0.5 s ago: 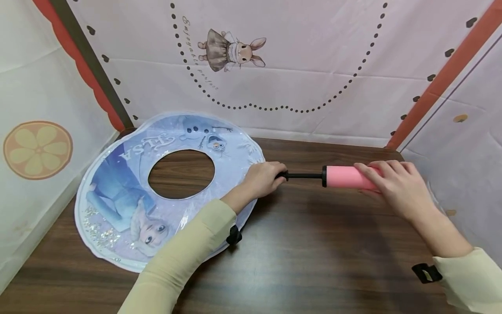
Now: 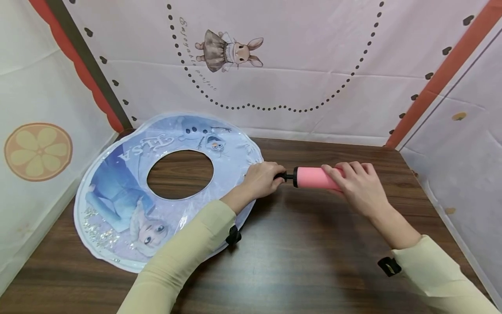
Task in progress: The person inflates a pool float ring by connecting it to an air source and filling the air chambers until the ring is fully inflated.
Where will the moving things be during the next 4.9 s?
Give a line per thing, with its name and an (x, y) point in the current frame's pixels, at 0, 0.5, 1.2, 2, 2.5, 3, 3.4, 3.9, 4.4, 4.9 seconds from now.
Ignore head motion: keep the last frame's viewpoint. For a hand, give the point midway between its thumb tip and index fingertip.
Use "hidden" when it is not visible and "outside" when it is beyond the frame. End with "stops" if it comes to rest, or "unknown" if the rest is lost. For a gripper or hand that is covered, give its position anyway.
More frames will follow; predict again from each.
pink hand air pump: (317, 178) (311, 179) (337, 177) (342, 175) (316, 177) (307, 180) (318, 180) (342, 177) (358, 174) (326, 178)
right hand: (326, 178) (318, 180) (351, 174) (355, 173) (325, 175) (313, 180) (328, 180) (355, 176) (373, 175) (336, 179)

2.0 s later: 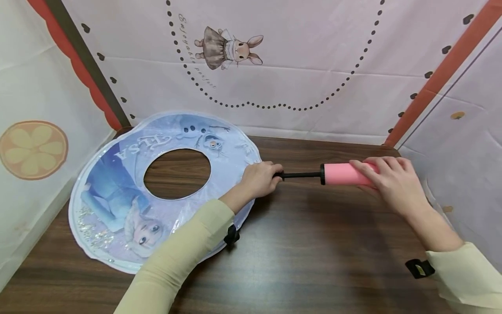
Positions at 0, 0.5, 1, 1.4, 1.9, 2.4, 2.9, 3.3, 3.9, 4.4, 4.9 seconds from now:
pink hand air pump: (342, 174) (316, 176) (308, 179) (318, 178) (343, 176) (358, 173) (326, 177) (307, 178) (310, 178) (330, 177) (354, 174)
right hand: (355, 172) (325, 174) (313, 179) (328, 179) (355, 175) (374, 173) (336, 178) (312, 178) (316, 179) (341, 178) (369, 175)

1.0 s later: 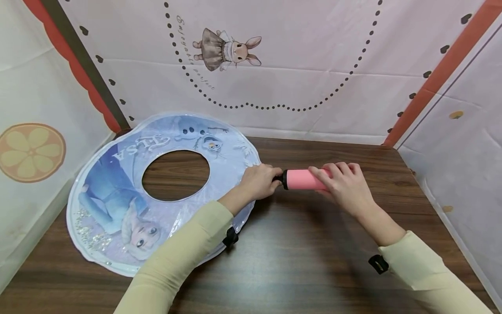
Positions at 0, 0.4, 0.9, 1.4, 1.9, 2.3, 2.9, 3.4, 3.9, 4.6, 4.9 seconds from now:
pink hand air pump: (307, 180) (317, 179) (342, 176) (357, 173) (325, 177) (306, 178) (309, 179) (330, 177) (353, 174) (326, 176) (311, 178)
right hand: (312, 179) (327, 179) (354, 175) (373, 173) (335, 178) (311, 178) (315, 180) (340, 178) (369, 175) (334, 176) (317, 178)

